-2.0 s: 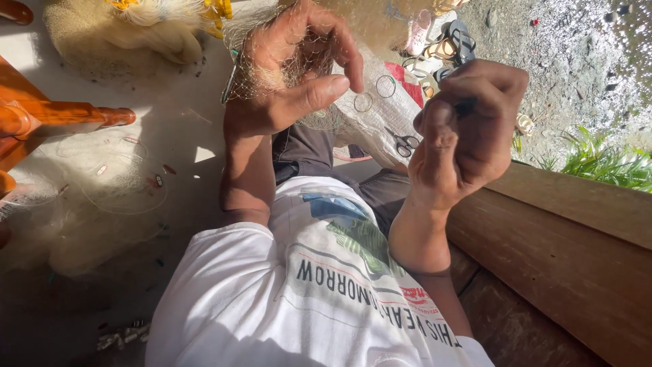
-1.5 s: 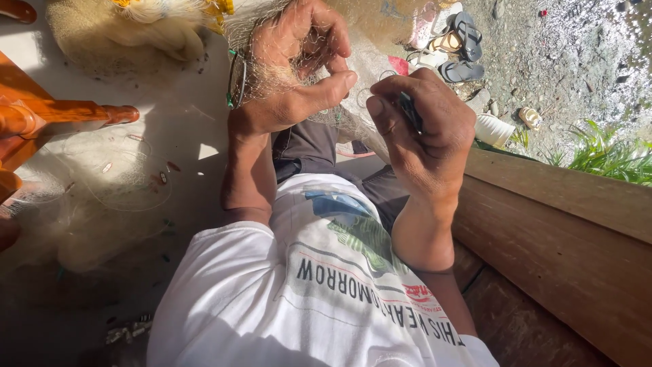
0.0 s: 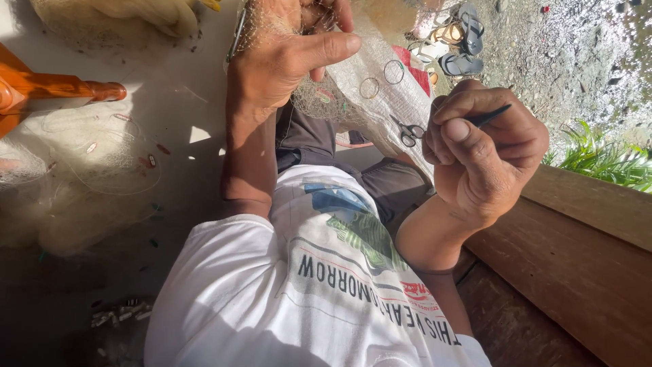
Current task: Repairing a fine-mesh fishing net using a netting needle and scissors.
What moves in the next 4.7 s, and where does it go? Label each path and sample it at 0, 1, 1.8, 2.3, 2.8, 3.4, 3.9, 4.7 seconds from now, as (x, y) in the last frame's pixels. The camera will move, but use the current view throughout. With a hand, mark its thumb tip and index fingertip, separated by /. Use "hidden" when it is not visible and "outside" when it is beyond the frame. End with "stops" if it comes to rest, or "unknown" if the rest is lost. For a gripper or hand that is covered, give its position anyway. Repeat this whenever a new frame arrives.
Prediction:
fine-mesh fishing net: (311, 61) (298, 60) (302, 65) (305, 63) (311, 62) (307, 60) (321, 58) (339, 54)
dark netting needle: (481, 118) (540, 117) (597, 146) (489, 123) (463, 116) (421, 8) (456, 17) (528, 47)
left hand: (356, 49)/(351, 22) (343, 75)/(348, 52) (343, 81)/(356, 66) (332, 21)/outside (333, 18)/outside outside (329, 9)/outside (337, 11)/outside
right hand: (461, 123)/(455, 115) (506, 125)/(497, 116) (557, 163)/(549, 164) (463, 126)/(459, 120) (440, 117)/(437, 105) (387, 21)/(395, 15) (393, 2)/outside (477, 28)/(478, 13)

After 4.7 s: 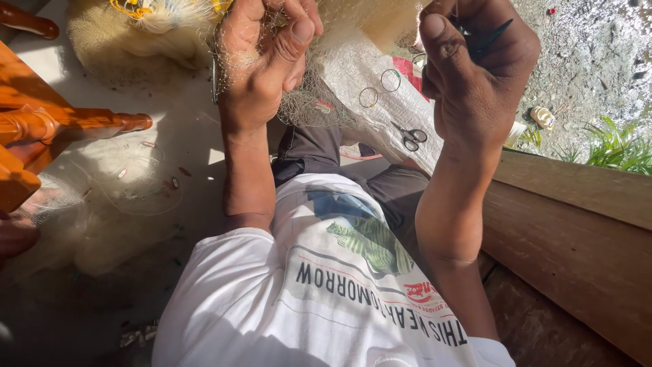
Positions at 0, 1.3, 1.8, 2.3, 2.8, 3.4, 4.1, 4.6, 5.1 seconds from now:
fine-mesh fishing net: (314, 66) (320, 67) (311, 60) (310, 63) (310, 64) (313, 68) (309, 70) (303, 76) (300, 75)
dark netting needle: (485, 41) hidden hidden hidden (496, 32) (395, 35) (396, 49) (430, 42) (429, 52)
left hand: (308, 29)/(301, 17) (274, 9)/outside (274, 13)/outside (264, 10)/(273, 8) (272, 19)/(282, 18) (274, 25)/(281, 20) (277, 25)/(286, 27) (271, 22)/(295, 13) (278, 19)/(292, 1)
right hand: (435, 29)/(436, 16) (426, 0)/(416, 11) outside (421, 6)/outside (448, 13)/outside (343, 44)/(339, 38) (347, 49)/(338, 48) (370, 43)/(367, 33) (367, 53)/(376, 42)

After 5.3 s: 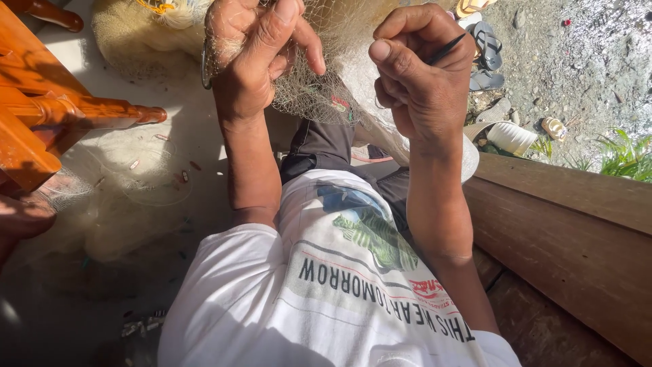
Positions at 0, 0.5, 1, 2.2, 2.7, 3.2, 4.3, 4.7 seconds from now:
fine-mesh fishing net: (311, 66) (308, 63) (309, 59) (309, 61) (309, 64) (323, 60) (472, 77) (486, 46)
dark netting needle: (444, 50) (453, 33) (494, 39) (485, 41) (486, 45) (512, 34) (495, 167) (394, 103)
left hand: (289, 10)/outside (279, 0)/outside outside outside (286, 5)/outside (277, 1)/outside (448, 42)/(436, 30) (475, 15)/(458, 2)
right hand: (380, 46)/(389, 38) (399, 21)/(407, 4) (437, 23)/(447, 24) (434, 27)/(438, 26) (436, 32)/(439, 32) (457, 22)/(459, 5) (528, 144)/(527, 131) (444, 104)/(440, 98)

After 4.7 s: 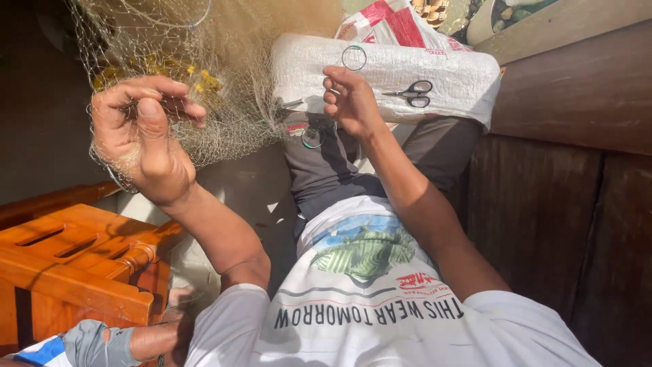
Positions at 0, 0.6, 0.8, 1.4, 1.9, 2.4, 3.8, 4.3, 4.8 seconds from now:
fine-mesh fishing net: (209, 87) (195, 63) (199, 63) (131, 93) (129, 102) (149, 101) (110, 74) stops
small black-handled scissors: (411, 94) (408, 100) (413, 105) (425, 94) (448, 88) (363, 148) (198, 130) (195, 134) (189, 136)
left hand: (151, 101)/(146, 95) (129, 89)/(126, 87) (129, 80)/(134, 78) (64, 101)/(70, 91) (69, 96)/(72, 95) (116, 93)/(104, 70) (110, 106)/(112, 88) (110, 106)/(104, 87) (116, 108)/(110, 89)
right hand: (336, 73)/(331, 69) (429, 106)/(423, 93) (429, 107)/(422, 96) (427, 103)/(420, 83) (440, 106)/(445, 83) (344, 184)/(327, 147) (173, 163)/(161, 114) stops

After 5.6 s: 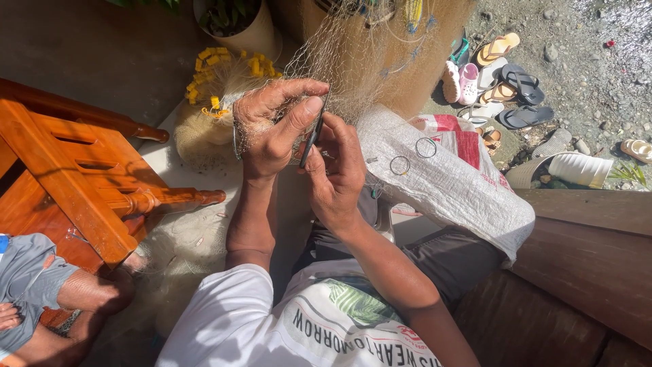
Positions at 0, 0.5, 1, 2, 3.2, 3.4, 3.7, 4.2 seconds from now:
fine-mesh fishing net: (331, 76) (319, 109) (353, 120) (336, 119) (324, 128) (315, 135) (324, 129) (276, 125)
dark netting needle: (371, 159) (371, 159) (371, 159) (432, 208) (373, 120) (328, 192) (351, 230) (354, 188)
small black-handled scissors: (313, 134) (387, 198) (473, 194) (478, 202) stops
left hand: (319, 99)/(320, 89) (292, 95)/(295, 78) (314, 101)/(318, 88) (305, 86)/(312, 71) (313, 99)/(324, 105) (286, 116)/(358, 148) (276, 88)/(362, 162) (250, 61)/(258, 61)
right hand: (311, 145)/(326, 109) (381, 204)/(398, 178) (475, 206)/(484, 196) (421, 201)/(423, 192) (323, 123)/(324, 114) (283, 165)/(278, 157) (301, 207)/(298, 195) (323, 181)/(313, 166)

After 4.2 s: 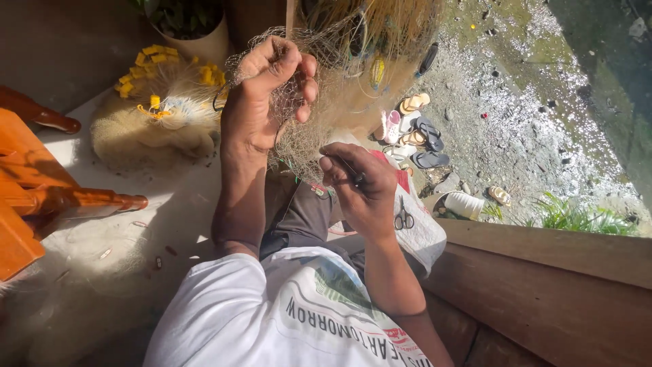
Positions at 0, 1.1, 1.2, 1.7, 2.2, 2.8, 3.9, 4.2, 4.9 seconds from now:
fine-mesh fishing net: (301, 112) (296, 131) (297, 133) (289, 132) (291, 132) (286, 126) (279, 126) stops
dark netting needle: (354, 173) (386, 130) (386, 129) (389, 132) (393, 133) (396, 132) (362, 105) (369, 142) (360, 134)
left hand: (295, 54)/(295, 57) (301, 94)/(302, 90) (301, 95)/(302, 90) (310, 116)/(311, 104) (316, 113)/(320, 107) (319, 124)/(321, 118) (323, 120)/(327, 111) (318, 121)/(321, 115) (310, 117)/(312, 112)
right hand: (329, 166)/(324, 151) (353, 123)/(352, 119) (351, 123)/(350, 122) (358, 121)/(359, 119) (363, 122)/(364, 118) (366, 122)/(367, 119) (343, 107)/(333, 110) (347, 145)/(342, 154) (347, 138)/(341, 146)

